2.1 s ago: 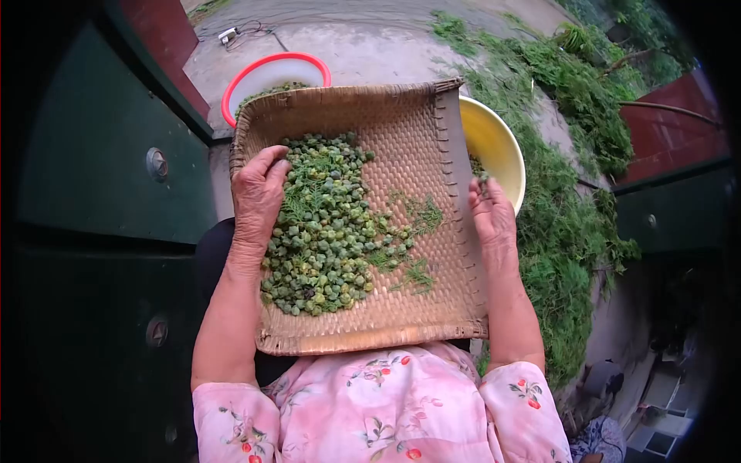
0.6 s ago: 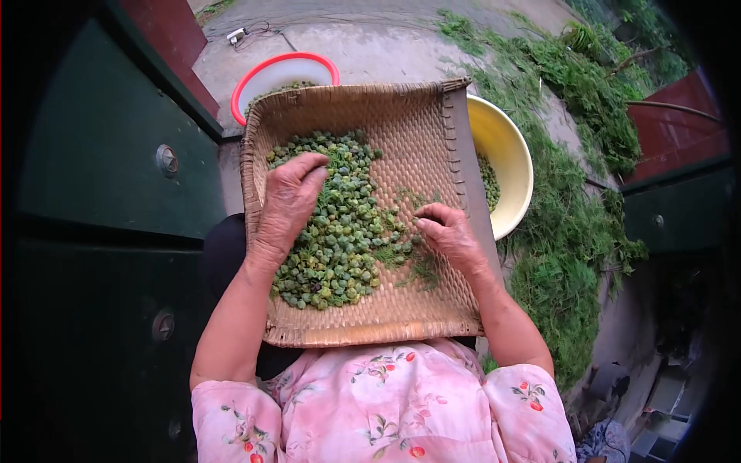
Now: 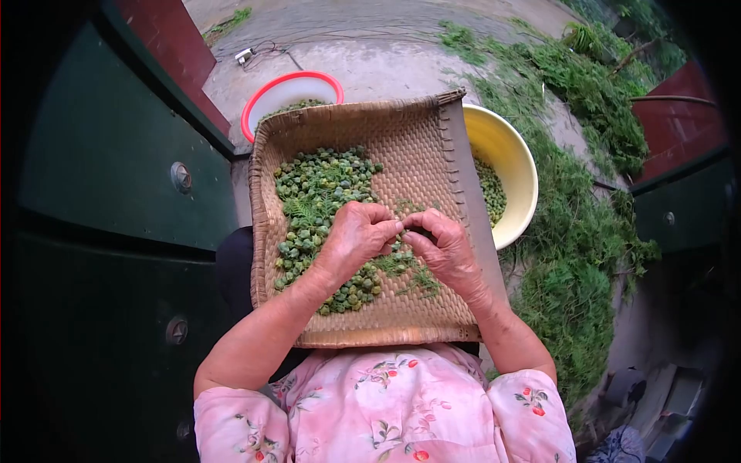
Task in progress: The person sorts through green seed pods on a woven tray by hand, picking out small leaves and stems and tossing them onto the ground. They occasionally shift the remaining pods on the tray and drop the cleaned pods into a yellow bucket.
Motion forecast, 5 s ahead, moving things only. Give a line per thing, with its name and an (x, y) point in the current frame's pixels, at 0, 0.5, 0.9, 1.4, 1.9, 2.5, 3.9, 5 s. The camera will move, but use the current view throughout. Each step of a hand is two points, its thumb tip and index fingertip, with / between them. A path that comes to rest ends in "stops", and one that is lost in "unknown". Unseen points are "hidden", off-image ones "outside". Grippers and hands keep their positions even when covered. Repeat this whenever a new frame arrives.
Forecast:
left hand: (400, 224)/(394, 233) (391, 215)/(394, 228) (394, 221)/(398, 234) (389, 231)/(383, 236) (272, 173)/(249, 155) (268, 178)/(247, 165) (263, 188)/(247, 164) (266, 179)/(250, 157)
right hand: (406, 238)/(406, 225) (411, 227)/(403, 217) (409, 230)/(403, 222) (491, 198)/(492, 184) (419, 245)/(418, 234) (400, 220)/(395, 208) (460, 190)/(455, 184) (418, 227)/(416, 221)

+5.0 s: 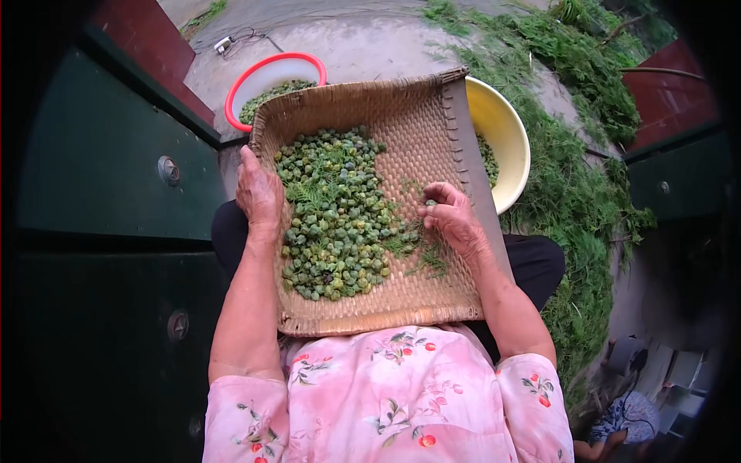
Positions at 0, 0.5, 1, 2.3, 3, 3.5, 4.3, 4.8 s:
left hand: (263, 169)/(244, 148) (261, 168)/(245, 149) (261, 170)/(245, 148) (265, 166)/(247, 148) (270, 166)/(246, 147) (270, 166)/(245, 146) (277, 165)/(250, 148) (277, 163)/(249, 147)
right hand: (424, 205)/(420, 199) (408, 228)/(400, 219) (423, 227)/(417, 217) (414, 218)/(410, 204) (408, 241)/(405, 231) (420, 216)/(415, 207) (482, 175)/(482, 156) (409, 247)/(406, 235)

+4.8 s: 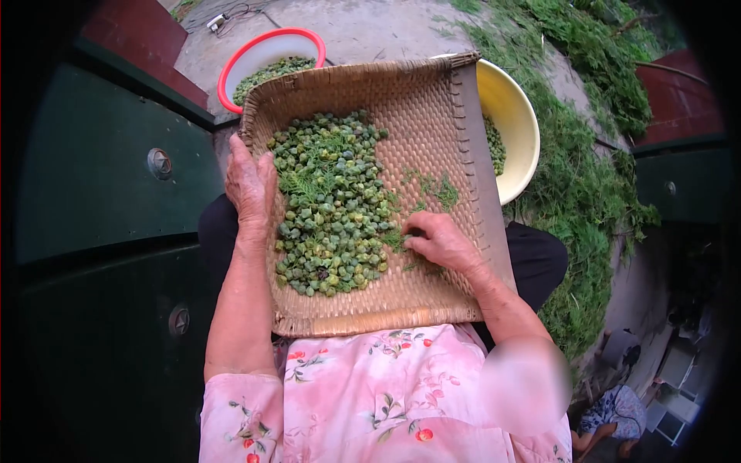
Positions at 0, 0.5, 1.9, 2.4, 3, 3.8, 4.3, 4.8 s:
handful of green seed pods: hidden hidden (406, 201) (401, 218) hidden hidden (513, 144) hidden
right hand: (409, 242)/(406, 229) (398, 230)/(396, 218) (407, 211)/(399, 188) (391, 221)/(386, 209) (394, 216)/(386, 210) (390, 224)/(386, 216) (529, 142)/(538, 125) (384, 207)/(383, 189)

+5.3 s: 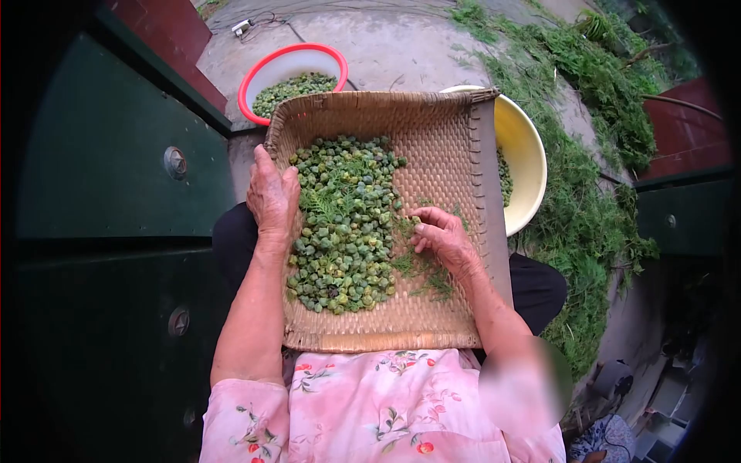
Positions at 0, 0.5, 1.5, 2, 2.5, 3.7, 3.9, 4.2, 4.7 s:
handful of green seed pods: hidden hidden hidden hidden hidden hidden hidden (445, 199) (431, 206)
left hand: (290, 169)/(259, 146) (392, 219)/(393, 206) (298, 156)/(285, 133) (296, 161)/(262, 131) stops
right hand: (416, 226)/(410, 214) (405, 231)/(397, 223) (490, 189)/(494, 175) (404, 204)/(409, 192) (400, 191)/(401, 184) (403, 219)/(404, 209) (396, 222)/(399, 213) (436, 202)/(436, 194) (418, 209)/(421, 202)

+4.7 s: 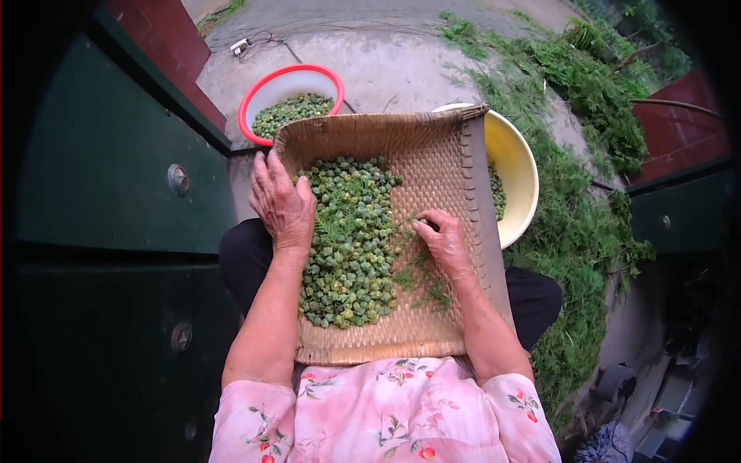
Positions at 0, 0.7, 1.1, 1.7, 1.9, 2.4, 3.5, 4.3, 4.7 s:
handful of green seed pods: (428, 223) (442, 224) (451, 224) hidden hidden hidden hidden hidden hidden
left hand: (300, 178)/(274, 148) (295, 178)/(267, 155) (295, 178)/(268, 154) (295, 178)/(268, 155) (297, 177)/(268, 154) (297, 176)/(267, 154) (297, 172)/(274, 147) (329, 185)/(327, 172) (322, 182)/(317, 175)
right hand: (416, 227)/(418, 220) (425, 235)/(424, 221) (457, 209)/(446, 208) (547, 207)/(524, 205) (482, 207)/(481, 200) (405, 242)/(402, 234) (394, 250)/(393, 229) (405, 238)/(403, 231) (391, 254)/(391, 248)

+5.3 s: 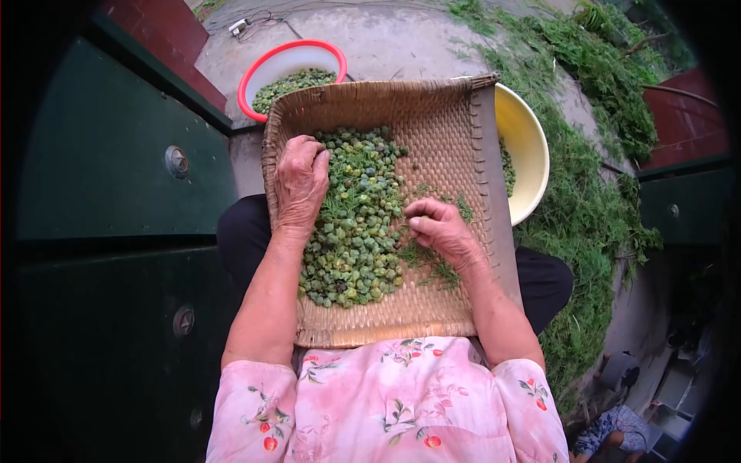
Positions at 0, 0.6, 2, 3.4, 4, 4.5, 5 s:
left hand: (324, 154)/(320, 149) (324, 154)/(319, 149) (299, 149)/(264, 125) stops
right hand: (412, 223)/(408, 214) (418, 212)/(416, 202) (506, 168)/(506, 162) (468, 155)/(464, 141) (410, 162)/(399, 147) (445, 170)/(443, 156) (422, 168)/(426, 156)

